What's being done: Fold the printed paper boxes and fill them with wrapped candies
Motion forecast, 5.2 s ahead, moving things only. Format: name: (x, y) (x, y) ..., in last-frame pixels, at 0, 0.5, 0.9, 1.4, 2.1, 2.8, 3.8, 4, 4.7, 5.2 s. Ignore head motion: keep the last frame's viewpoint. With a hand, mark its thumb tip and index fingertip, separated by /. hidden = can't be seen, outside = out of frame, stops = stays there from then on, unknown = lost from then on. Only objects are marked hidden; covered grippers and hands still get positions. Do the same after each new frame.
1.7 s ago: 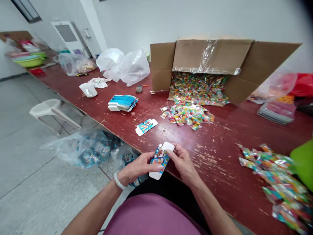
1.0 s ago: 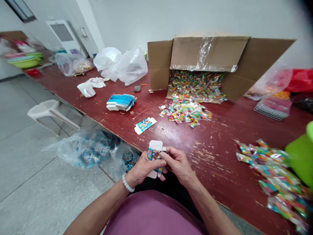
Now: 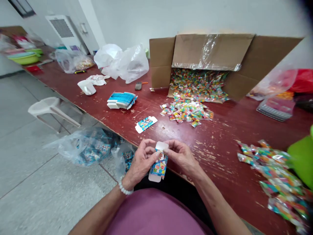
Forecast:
blue printed paper box: (159, 163) (158, 163) (156, 162) (154, 181) (150, 167) (152, 171) (152, 171) (150, 173) (128, 162) hidden
wrapped candy: hidden hidden hidden (184, 117) (160, 159) hidden hidden hidden hidden hidden
left hand: (161, 152)/(156, 145) (157, 145)/(166, 161) (155, 145)/(164, 148) (158, 178)/(155, 173) (154, 171)/(156, 161) (153, 155)/(159, 160) (153, 152)/(164, 159) (155, 156)/(163, 156) (133, 152)/(136, 153) unknown
right hand: (163, 149)/(163, 145) (160, 149)/(163, 151) (161, 155)/(159, 158) (179, 120)/(178, 121) (165, 154)/(162, 154) (156, 159)/(157, 151) (154, 161)/(157, 164) (155, 166)/(154, 166) (167, 164)/(166, 161) (168, 163)/(167, 160)

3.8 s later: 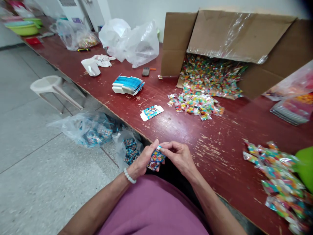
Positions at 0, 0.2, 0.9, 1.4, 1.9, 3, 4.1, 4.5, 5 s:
blue printed paper box: (156, 159) (154, 159) (130, 148) hidden hidden hidden hidden hidden hidden
blue printed paper box: (152, 112) (152, 112) (152, 112) (152, 112) (152, 112) (171, 143) (168, 148) (172, 148) (168, 156)
clear plastic bag of filled boxes: (129, 149) (129, 149) (129, 149) (127, 148) (126, 146) (139, 144) stops
left hand: (158, 140)/(168, 149) (160, 144)/(167, 146) (135, 139)/(138, 140) unknown
right hand: (160, 149)/(162, 152) (160, 153)/(158, 154) (171, 153)/(170, 151) (171, 152)/(170, 150) (171, 152)/(170, 150) (183, 141)/(180, 136) (177, 143)/(174, 142) (182, 141)/(181, 138) (178, 143)/(177, 145)

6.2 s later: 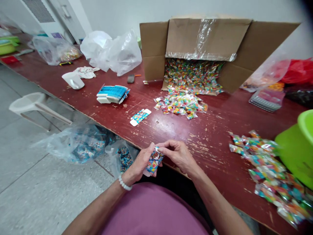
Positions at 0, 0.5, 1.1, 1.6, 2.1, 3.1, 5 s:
blue printed paper box: (154, 161) (154, 160) (154, 159) (159, 172) (140, 171) (148, 165) hidden
clear plastic bag of filled boxes: (122, 158) (122, 158) (122, 158) (122, 158) (122, 158) (122, 158) (110, 165)
wrapped candy: hidden hidden hidden (192, 114) (187, 123) hidden hidden
left hand: (155, 143)/(165, 150) (156, 143)/(163, 143) (154, 140)/(165, 147) (162, 163)/(162, 157) (140, 178)/(142, 170) (151, 150)/(155, 152) (100, 148)/(96, 145)
right hand: (157, 148)/(158, 151) (159, 147)/(159, 153) (158, 147)/(154, 150) (185, 118)/(185, 115) (187, 120)/(190, 120) (151, 153)/(151, 150) (166, 148)/(167, 145)

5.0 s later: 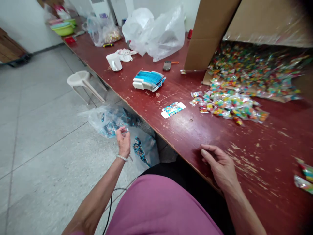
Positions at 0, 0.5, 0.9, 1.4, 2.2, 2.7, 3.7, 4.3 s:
blue printed paper box: (173, 109) (172, 108) (193, 147) (194, 156) (196, 152) (194, 158) (188, 156) (192, 148)
clear plastic bag of filled boxes: (140, 149) (161, 149) stops
left hand: (129, 129)/(126, 126) (173, 114)/(168, 106) (193, 152)/(186, 144) (205, 176)/(197, 171) (200, 154)/(190, 133) (199, 156)/(194, 143) (185, 132)/(198, 149) (197, 138)/(194, 135)
right hand: (202, 151)/(201, 147) (204, 150)/(201, 147) (210, 139)/(206, 134) (207, 148)/(204, 133) (207, 146)/(204, 142) (203, 145)/(197, 146) (194, 141)/(192, 143) (215, 128)/(209, 126)

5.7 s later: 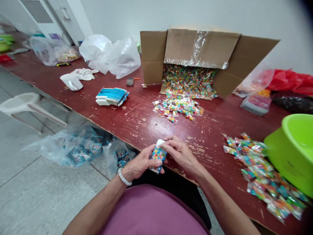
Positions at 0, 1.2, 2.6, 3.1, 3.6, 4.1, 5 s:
left hand: (164, 164)/(165, 151) (153, 142)/(161, 144) (124, 109)/(110, 96) (120, 98)/(109, 90) (102, 90)/(92, 89) (99, 94)/(95, 94) (103, 95)/(97, 93)
right hand: (164, 145)/(161, 149) (156, 147)/(159, 150) (164, 153)/(163, 151) unknown

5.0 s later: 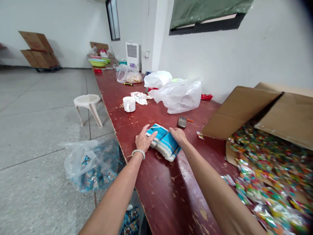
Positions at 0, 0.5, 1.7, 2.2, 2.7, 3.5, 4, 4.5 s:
stack of flat blue boxes: (163, 142) (165, 145) (168, 150) (184, 200) outside outside outside hidden
smaller stack of flat blue boxes: hidden hidden (159, 134) (169, 150) (161, 138) (192, 193) (196, 203) (196, 203)
left hand: (156, 132)/(150, 125) (161, 138)/(159, 130) (160, 137)/(158, 130) (169, 147)/(165, 139) (165, 138)/(158, 125) (190, 195)/(186, 170) outside outside
right hand: (170, 129)/(170, 132) (173, 134)/(171, 135) (178, 141)/(171, 140) (177, 170)/(177, 162) outside outside outside outside

